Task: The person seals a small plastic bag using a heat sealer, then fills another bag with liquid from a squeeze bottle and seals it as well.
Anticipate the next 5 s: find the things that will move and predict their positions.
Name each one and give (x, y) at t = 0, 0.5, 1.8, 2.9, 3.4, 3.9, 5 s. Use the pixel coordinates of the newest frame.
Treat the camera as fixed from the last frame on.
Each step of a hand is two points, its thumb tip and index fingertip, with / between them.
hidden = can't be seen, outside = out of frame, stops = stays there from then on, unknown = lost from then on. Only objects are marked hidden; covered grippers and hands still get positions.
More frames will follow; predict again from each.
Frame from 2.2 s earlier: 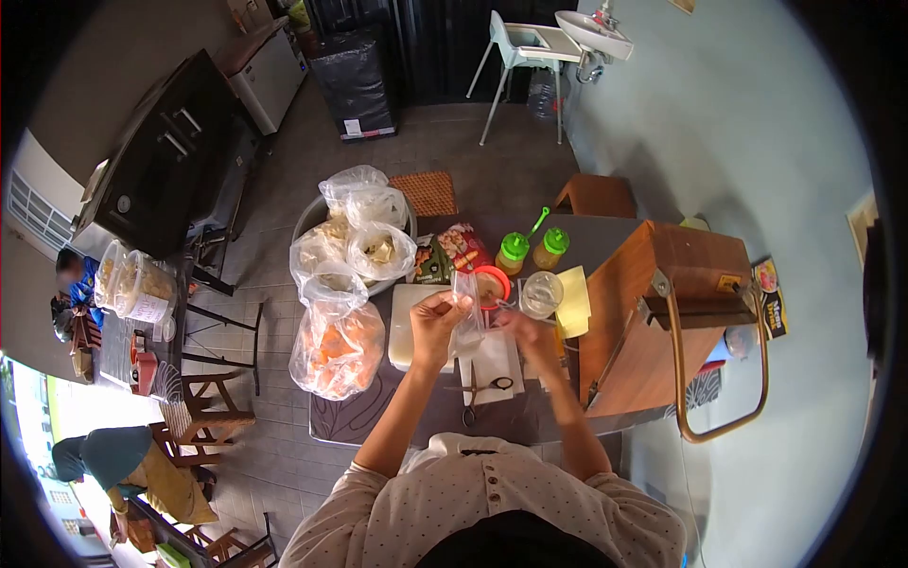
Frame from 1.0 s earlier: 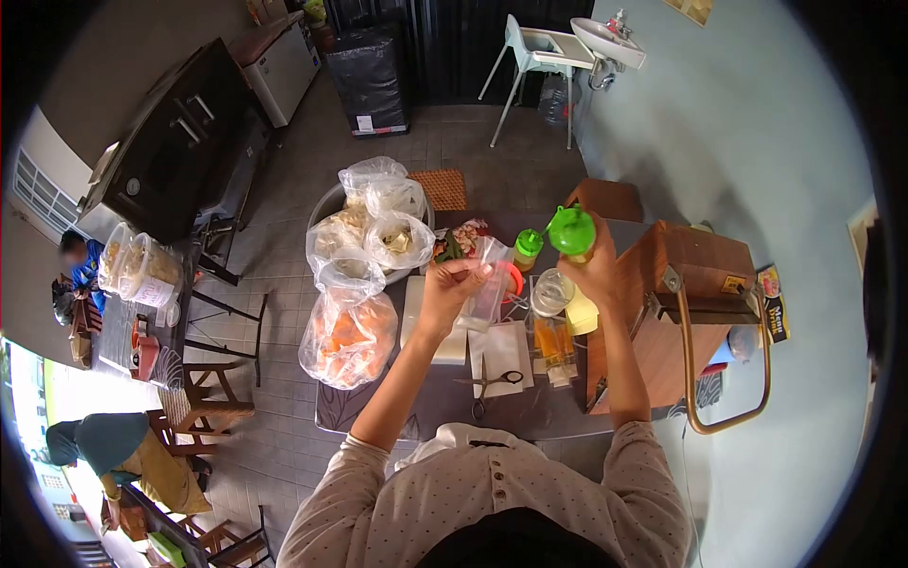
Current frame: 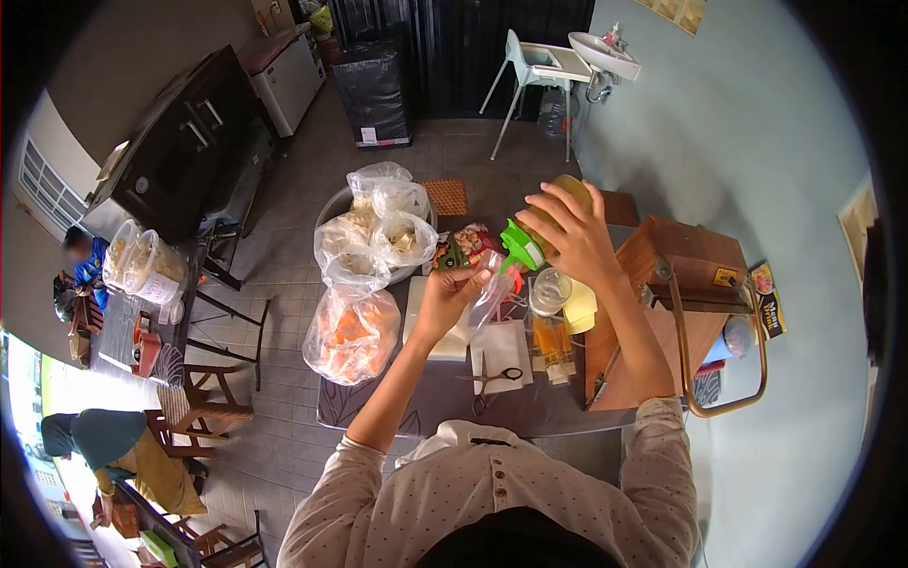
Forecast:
small clear plastic bag: (485, 294) (488, 300) (494, 259) (490, 278) (494, 273) (500, 251) (579, 345)
squeeze bottle with green cap: (546, 222) (542, 217) (572, 217) (555, 204) (556, 208) (582, 232) (563, 252)
left hand: (485, 275)/(491, 281) (486, 268)/(485, 292) (490, 239)/(493, 238) (498, 268)/(494, 263) (499, 260)/(500, 257) (491, 239)/(498, 238) (564, 347)/(572, 338)
right hand: (542, 247)/(524, 213) (539, 224)/(522, 209) (560, 225)/(578, 195) (550, 214)/(533, 200) (552, 214)/(540, 194) (566, 235)/(588, 219) (602, 343)/(606, 336)

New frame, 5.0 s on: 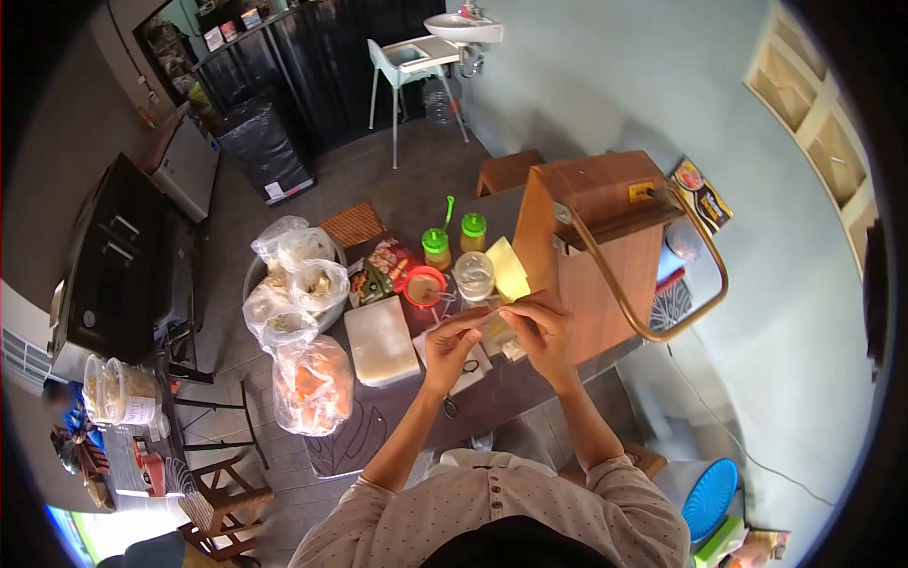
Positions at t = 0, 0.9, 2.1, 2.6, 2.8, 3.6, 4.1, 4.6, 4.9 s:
small clear plastic bag: (491, 325) (589, 321) (592, 277) (596, 275) (596, 275) (592, 270) (595, 266) (597, 259) (595, 256)
heat sealer's gold lever handle: (695, 317) (699, 310) (706, 288) (683, 320) stops
left hand: (480, 331)/(485, 320) (583, 335)/(588, 331) (586, 278)/(587, 280) (590, 275)/(589, 275) stops
right hand: (511, 315)/(511, 308) (697, 329)/(693, 310) (711, 303)/(712, 280) (688, 328)/(682, 316) (687, 328)/(678, 318) (614, 221)/(615, 216) (602, 223)/(604, 225) (604, 215)/(610, 213) (600, 220)/(605, 217)

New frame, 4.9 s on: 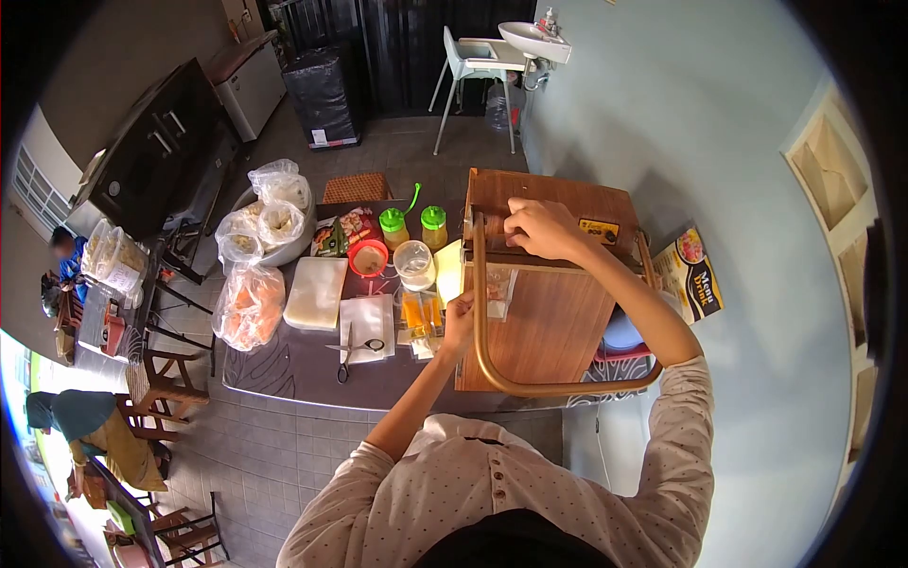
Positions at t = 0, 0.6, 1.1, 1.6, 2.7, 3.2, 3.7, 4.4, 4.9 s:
small clear plastic bag: (499, 277) (501, 255) (504, 257) (504, 253) (503, 252) (503, 251) (504, 250) (504, 247) (502, 256)
left hand: (489, 295)/(496, 290) (490, 286)/(497, 281) (490, 283)/(497, 285) (489, 282)/(496, 289) (490, 280)/(498, 289) (489, 277)/(498, 286) (489, 275)/(499, 284) (489, 274)/(498, 283) (487, 288)/(495, 295)
right hand: (514, 239)/(523, 238) (524, 217)/(531, 220) (549, 399)/(560, 376) (554, 403)/(563, 385) (543, 247)/(549, 228) (518, 230)/(522, 223) (519, 227)/(523, 219) (554, 389)/(557, 366) (562, 405)/(574, 390)

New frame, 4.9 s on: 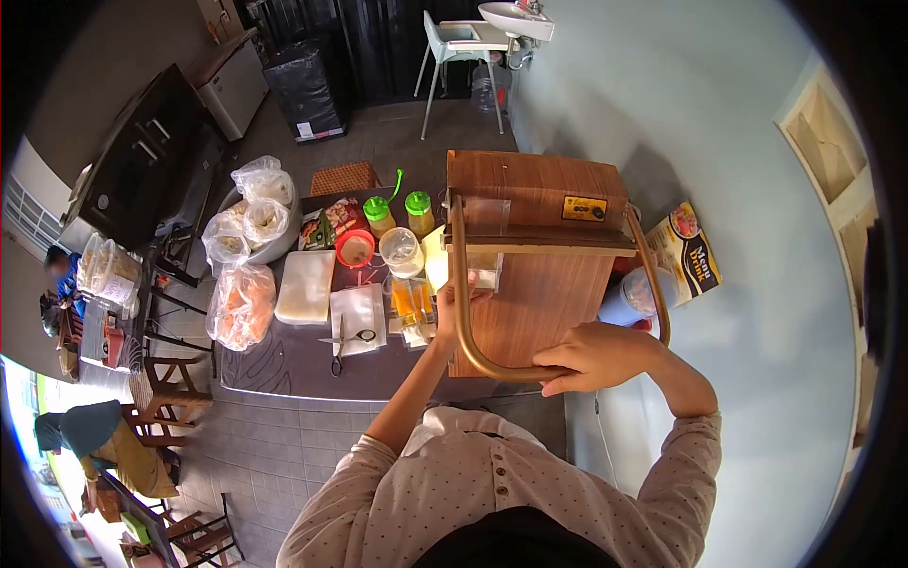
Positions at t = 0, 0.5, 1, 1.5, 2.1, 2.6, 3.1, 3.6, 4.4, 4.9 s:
left hand: (470, 272)/(480, 279) (472, 276)/(480, 284) (471, 272)/(479, 280) (471, 263)/(483, 270) (474, 264)/(485, 268) (473, 262)/(483, 269) (475, 260)/(482, 266) (474, 262)/(482, 269) (451, 279)/(464, 272) (417, 351)/(471, 368)
right hand: (549, 393)/(562, 376) (542, 346)/(538, 334) (498, 216)/(505, 208) (510, 205)/(513, 184) (531, 245)/(543, 224) (496, 210)/(501, 201) (499, 208)/(503, 196) (514, 415)/(521, 367) (527, 388)/(533, 380) (527, 385)/(528, 375)

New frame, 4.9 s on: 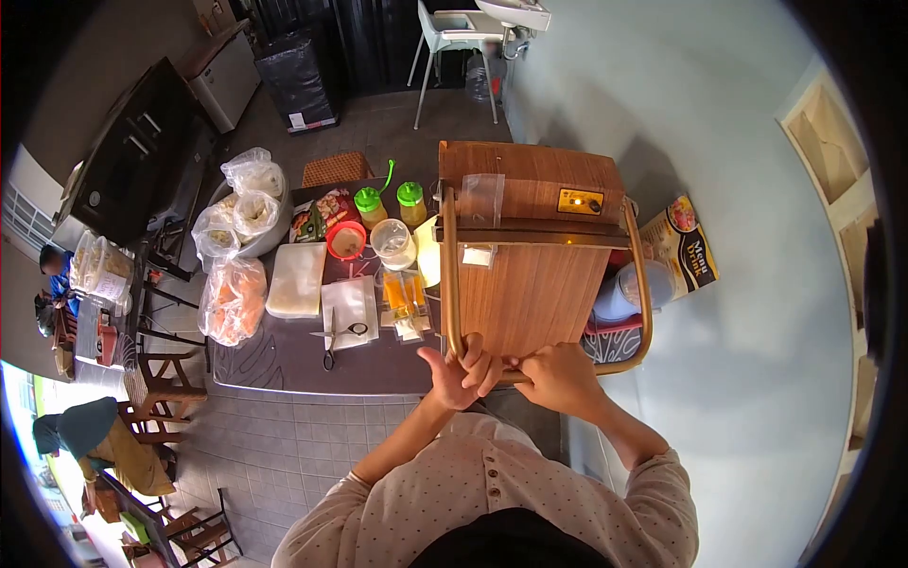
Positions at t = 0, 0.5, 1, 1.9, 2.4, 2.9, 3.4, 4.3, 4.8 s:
small clear plastic bag: (480, 219) (480, 219) (480, 219) (481, 225) (487, 252) (482, 245) (479, 228) stops
heat sealer's gold lever handle: (549, 373) (547, 374) (548, 373) (585, 275) (589, 191) (589, 207) (586, 238) (559, 365) (555, 368)
left hand: (408, 348)/(464, 365) (434, 362)/(466, 365) (437, 372)/(465, 365) (465, 261)/(467, 263) (471, 259)/(470, 257) (466, 254)/(468, 250) (463, 253)/(465, 250) (467, 250)/(469, 264) (466, 249)/(470, 264)
right hand: (521, 382)/(522, 372) (525, 361)/(531, 373) (522, 357)/(533, 372) (566, 249)/(597, 285) (571, 163)/(607, 193) (576, 182)/(601, 204) (575, 207)/(597, 233) (540, 352)/(544, 364) (533, 362)/(542, 370)

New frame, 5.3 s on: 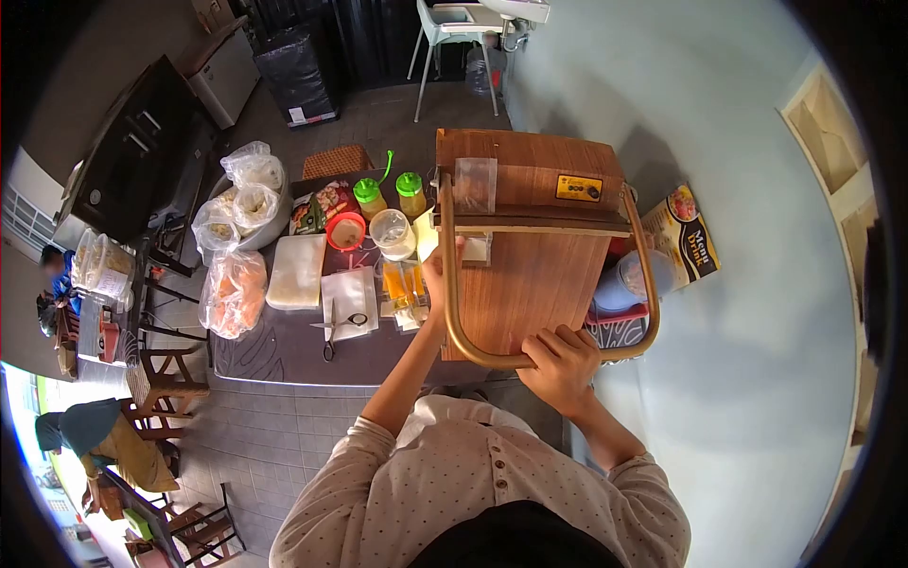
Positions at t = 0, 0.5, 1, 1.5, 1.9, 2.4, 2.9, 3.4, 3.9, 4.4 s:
heat sealer's gold lever handle: (553, 358) (552, 358) (550, 358) (547, 360) (548, 361) (549, 360) (548, 360) (548, 360) (567, 331) (580, 113)
right hand: (523, 343)/(540, 358) (525, 348)/(534, 353) (523, 344)/(532, 353) (520, 338)/(532, 364) (520, 339)/(532, 365) (522, 339)/(533, 365) (521, 340)/(531, 364) (521, 340)/(531, 364) (548, 311)/(562, 321) (545, 79)/(591, 107)

